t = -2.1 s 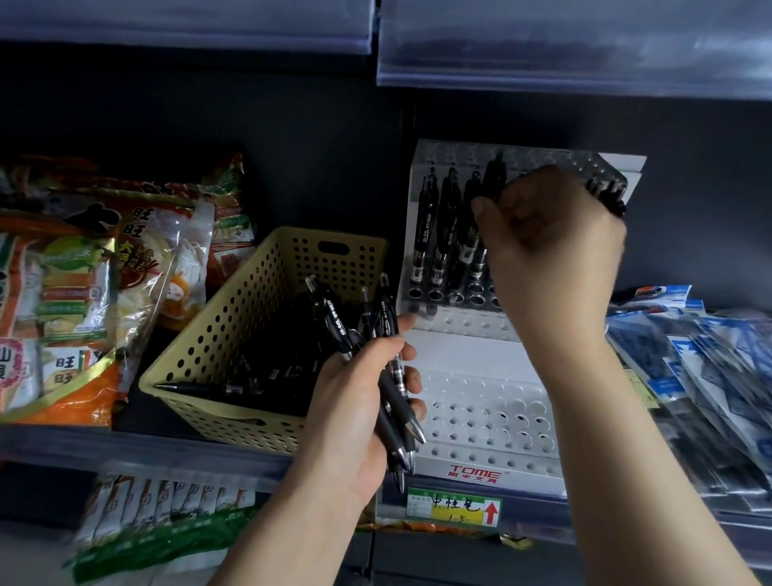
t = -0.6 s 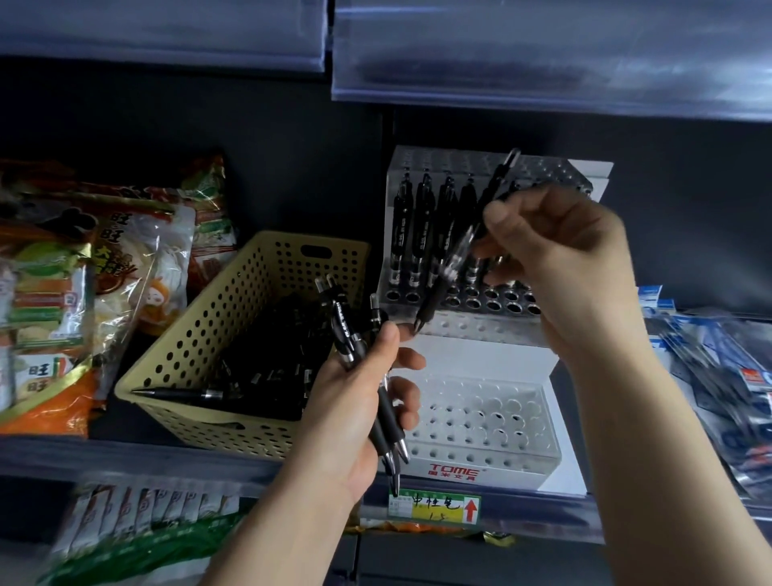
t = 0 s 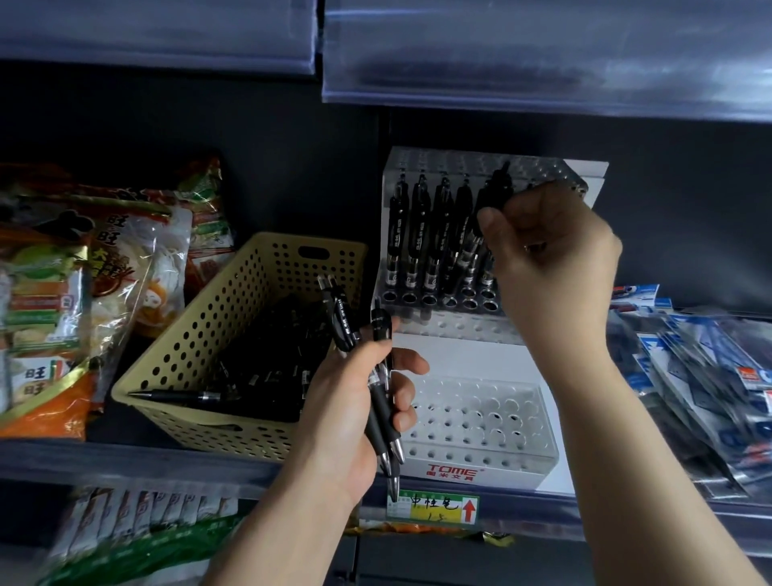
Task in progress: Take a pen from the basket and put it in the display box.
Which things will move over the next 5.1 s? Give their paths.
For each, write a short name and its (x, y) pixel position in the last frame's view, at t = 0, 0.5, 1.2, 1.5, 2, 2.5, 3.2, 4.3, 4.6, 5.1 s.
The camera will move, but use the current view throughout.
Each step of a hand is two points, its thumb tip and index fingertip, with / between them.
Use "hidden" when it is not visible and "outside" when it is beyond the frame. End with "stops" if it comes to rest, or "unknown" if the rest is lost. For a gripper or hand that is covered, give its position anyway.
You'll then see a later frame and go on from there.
small bunch of black pens: (367, 377) (362, 374) (371, 360) (381, 363) (387, 369) (375, 362) hidden hidden hidden hidden
black click pen: (479, 236) (459, 239) stops
black click pen: hidden hidden (415, 318) (448, 289) (531, 215) (479, 243) stops
black click pen: hidden hidden hidden hidden hidden hidden (413, 330) (536, 227) (501, 245) (500, 244)
black click pen: hidden hidden hidden hidden hidden hidden (388, 366) (393, 379) (389, 377) (418, 362)
left hand: (393, 342)/(410, 336) (397, 337)/(402, 330) (405, 328)/(417, 333) (415, 332)/(427, 336) (423, 332)/(434, 346) (390, 328)/(401, 315) (411, 317)/(430, 319) (408, 323)/(430, 328) (403, 322)/(425, 328) (416, 333)/(451, 331)
right hand: (491, 203)/(502, 218) (455, 233)/(469, 244) (409, 273)/(426, 294) (453, 247)/(473, 252) (550, 179)/(580, 201) (478, 227)/(495, 236) (404, 295)/(417, 309) (551, 201)/(561, 216) (511, 227)/(515, 234) (488, 220)/(508, 252)

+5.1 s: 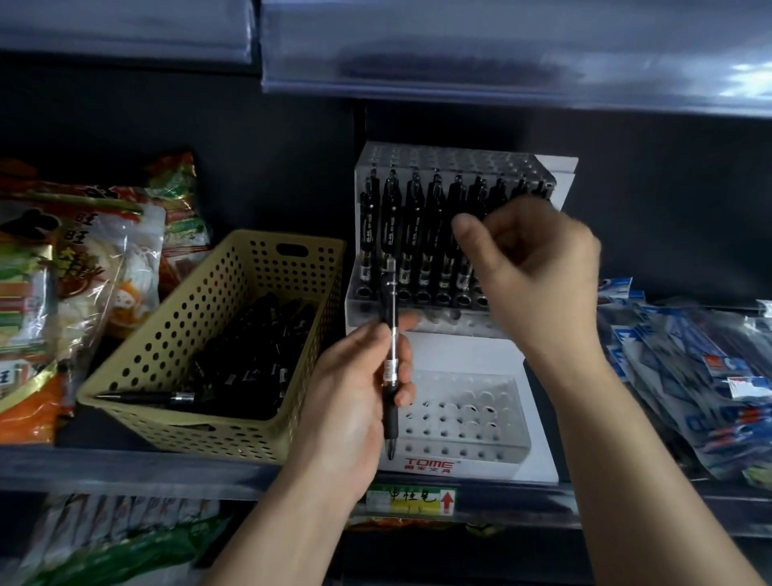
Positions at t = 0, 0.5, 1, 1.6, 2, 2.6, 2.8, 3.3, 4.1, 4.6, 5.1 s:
black click pen: (391, 356) (418, 302) (539, 212) (496, 240) stops
bunch of black pens: hidden hidden hidden hidden hidden hidden hidden hidden (223, 322) (191, 276) (133, 224)
left hand: (388, 327)/(422, 324) (409, 312)/(435, 346) (385, 338)/(388, 336) (306, 342)/(310, 326) (305, 340)/(311, 316) (301, 347)/(301, 375) (298, 370)/(286, 411) (254, 341)/(248, 332) (273, 325)/(263, 315) (217, 281)/(215, 271) (167, 187)/(157, 168)
right hand: (455, 214)/(476, 245) (424, 275)/(443, 265) (556, 167)/(584, 187) (494, 216)/(514, 228) (489, 223)/(509, 241) (362, 259)/(382, 306) (300, 323)/(323, 351) (285, 348)/(310, 372) (284, 346)/(303, 368) (287, 331)/(311, 362) (287, 305)/(285, 330)

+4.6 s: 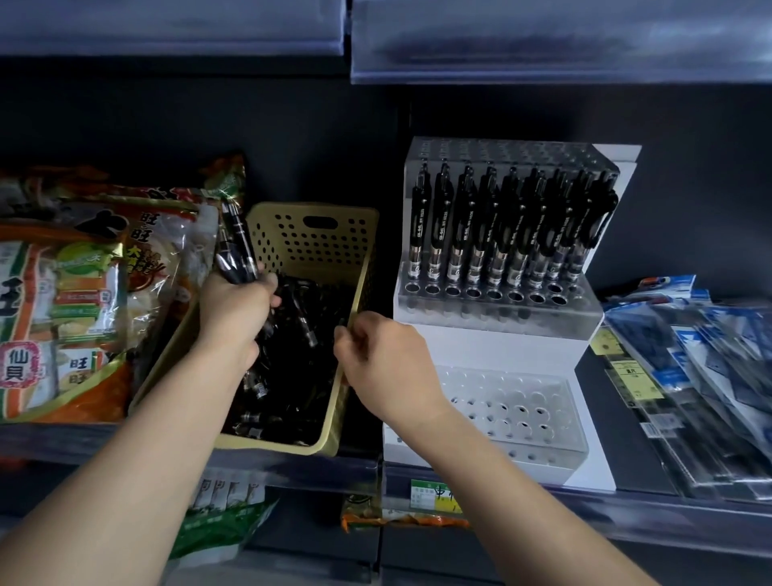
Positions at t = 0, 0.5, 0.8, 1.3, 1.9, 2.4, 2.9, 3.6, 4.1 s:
bunch of black pens: (245, 272) (201, 222) (284, 278) (378, 327) (464, 374) (426, 370) (427, 364) (447, 380) (414, 377)
left hand: (269, 277)/(267, 268) (231, 186)/(223, 168) (322, 247)/(323, 228) (452, 315)/(448, 315) (524, 382)/(521, 402) (475, 336)/(507, 328) (446, 349)/(466, 365) (487, 335)/(497, 364) (455, 322)/(454, 332)
right hand: (336, 326)/(361, 357) (340, 300)/(337, 325) (412, 276)/(362, 274) (452, 284)/(398, 324) (483, 340)/(503, 338) (558, 279)/(581, 301) (424, 351)/(464, 352) (461, 310)/(478, 330) (510, 274)/(528, 283)

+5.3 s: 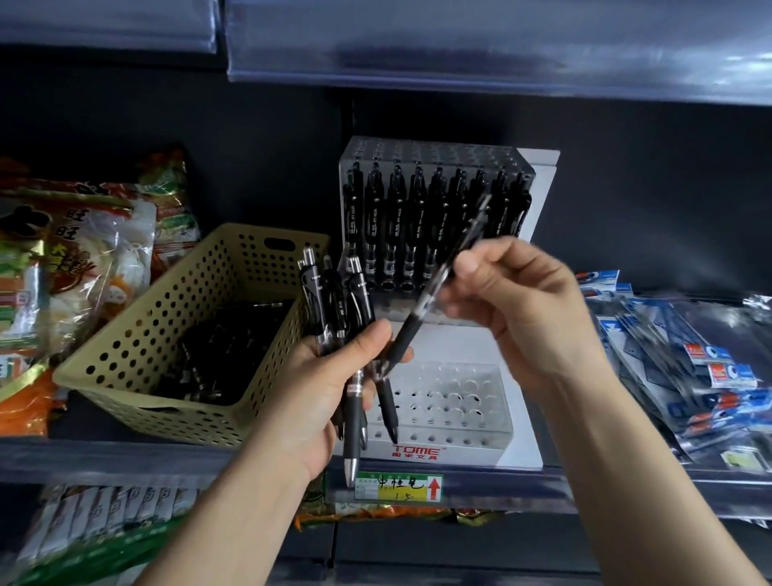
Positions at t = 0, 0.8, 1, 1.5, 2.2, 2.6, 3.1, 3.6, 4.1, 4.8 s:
bunch of black pens: (344, 356) (359, 358) (361, 358) (368, 357) (369, 344) (366, 348) (365, 347) (359, 347) (353, 335) (242, 314)
black click pen: (434, 288) (516, 225) (495, 236) (494, 233) (494, 232) (494, 232) (494, 232) (494, 232) (494, 232) hidden
black click pen: hidden hidden hidden hidden (425, 296) (587, 192) (516, 235) (514, 235) (516, 230) hidden
black click pen: hidden hidden hidden hidden hidden hidden hidden hidden (388, 358) (375, 222)
left hand: (395, 327)/(402, 341) (393, 318)/(404, 335) (396, 318)/(407, 336) (407, 331)/(415, 344) (431, 336)/(420, 322) (394, 306)/(407, 324) (392, 307)/(410, 327) (389, 308)/(411, 327) (404, 319)/(407, 333) (258, 276)/(278, 308)
right hand: (461, 269)/(465, 265) (528, 212)/(541, 223) (505, 223)/(513, 233) (500, 222)/(522, 239) (410, 278)/(439, 271) (582, 186)/(611, 198) (513, 231)/(524, 242) (509, 237)/(522, 250) (386, 276)/(392, 310) (391, 204)/(403, 216)

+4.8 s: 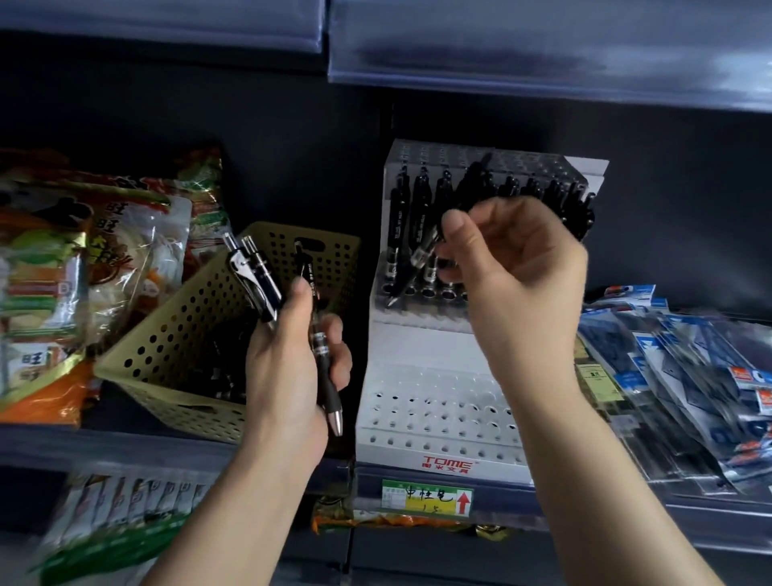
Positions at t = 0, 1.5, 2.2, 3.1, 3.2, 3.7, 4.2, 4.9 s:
bunch of black pens: (287, 317) (284, 315) (305, 309) (318, 312) (319, 310) (329, 308) hidden hidden
black click pen: (439, 230) (398, 235) stops
black click pen: hidden hidden (359, 316) (437, 221) (427, 230) (417, 233) stops
black click pen: hidden hidden hidden hidden hidden hidden (386, 278) (448, 226)
left hand: (305, 278)/(322, 311) (316, 295)/(325, 307) (360, 296)/(371, 280) (340, 305)/(356, 291) (337, 301)/(354, 285) (343, 299)/(357, 301) (363, 302)/(376, 293) (328, 297)/(361, 313)
right hand: (449, 212)/(461, 224) (390, 230)/(400, 245) (359, 273)/(369, 289) (444, 199)/(451, 217) (430, 211)/(438, 228) (407, 235)/(434, 254) (394, 240)/(404, 254) (455, 207)/(460, 222)

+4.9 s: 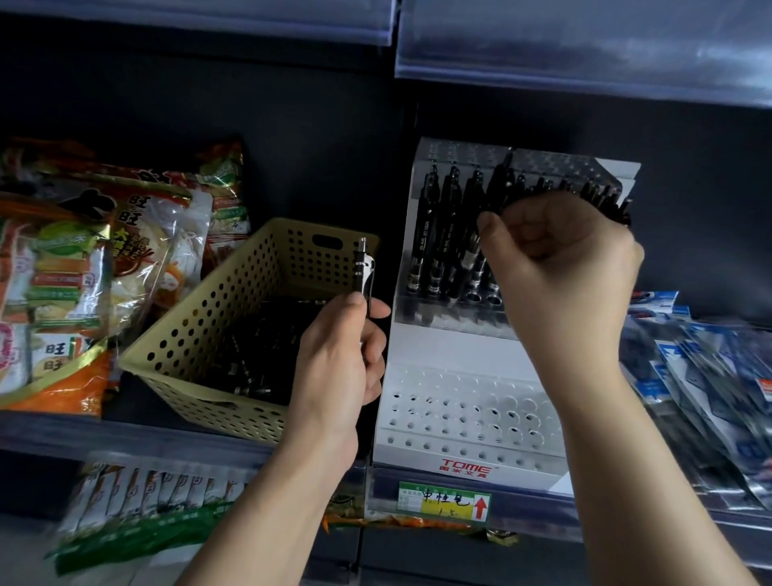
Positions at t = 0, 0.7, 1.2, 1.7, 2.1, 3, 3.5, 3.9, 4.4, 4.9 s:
yellow perforated plastic basket: (252, 330) (252, 330) (252, 330) (252, 330) (252, 330) (237, 322) (226, 328) (230, 325) (246, 321) (259, 331)
black click pen: (480, 227) (466, 235) stops
black click pen: (363, 308) (386, 301) (520, 210) (531, 220) (488, 241) stops
bunch of black pens: hidden hidden hidden hidden hidden hidden (251, 349) (237, 327) (227, 323) (217, 288)
left hand: (353, 296)/(387, 314) (370, 305)/(393, 275) (399, 327)/(406, 316) (329, 348)/(335, 305) (327, 348)/(333, 298) (296, 400)/(326, 378) (300, 359)/(245, 340) (266, 343)/(259, 332) (242, 326)/(236, 311) (225, 299)/(200, 244)
right hand: (489, 208)/(494, 224) (437, 235)/(461, 255) (538, 173)/(550, 198) (549, 184)/(560, 203) (491, 234)/(499, 249) (313, 324)/(332, 335) (306, 332)/(327, 337) (310, 328)/(330, 335) (319, 317)/(337, 329) (326, 310)/(344, 327)

